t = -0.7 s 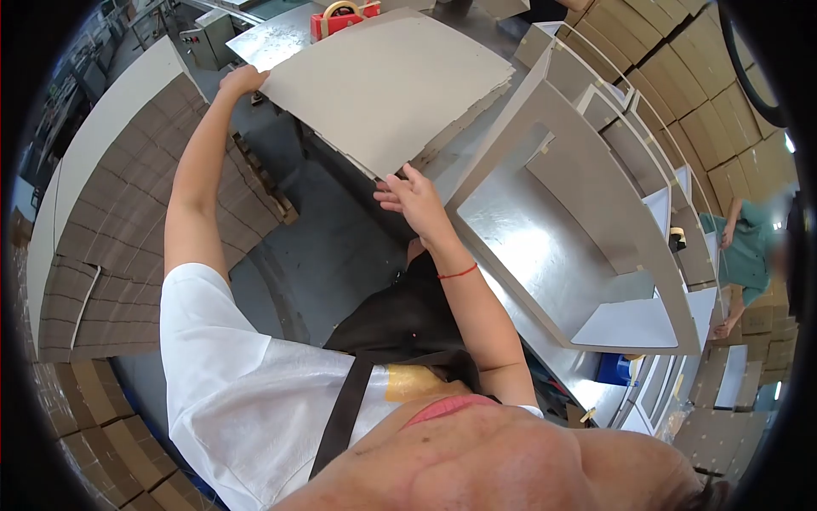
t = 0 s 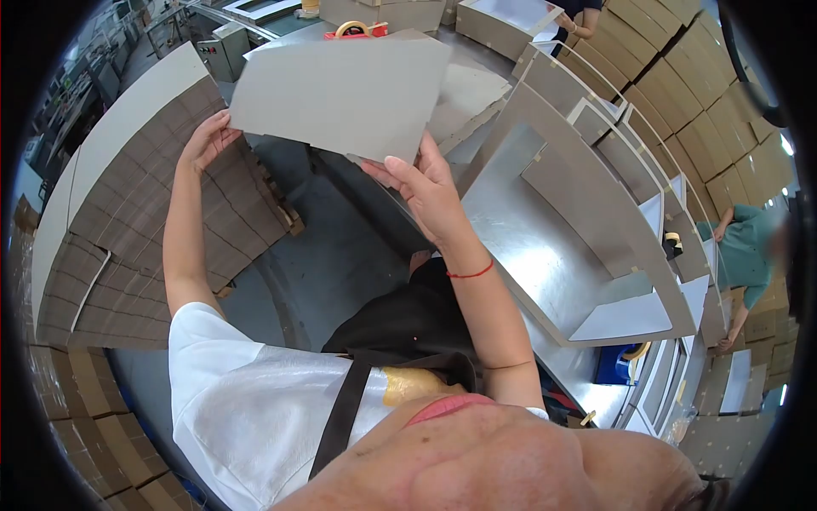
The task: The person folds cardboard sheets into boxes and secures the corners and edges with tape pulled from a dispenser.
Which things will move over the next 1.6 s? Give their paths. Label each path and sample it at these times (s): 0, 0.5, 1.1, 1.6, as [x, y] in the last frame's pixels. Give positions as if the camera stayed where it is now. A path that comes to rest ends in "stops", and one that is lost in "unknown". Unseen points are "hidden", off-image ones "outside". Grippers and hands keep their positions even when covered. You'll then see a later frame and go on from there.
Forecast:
large flat grey cardboard sheet: [342, 96] [458, 129] [697, 282] [662, 201]

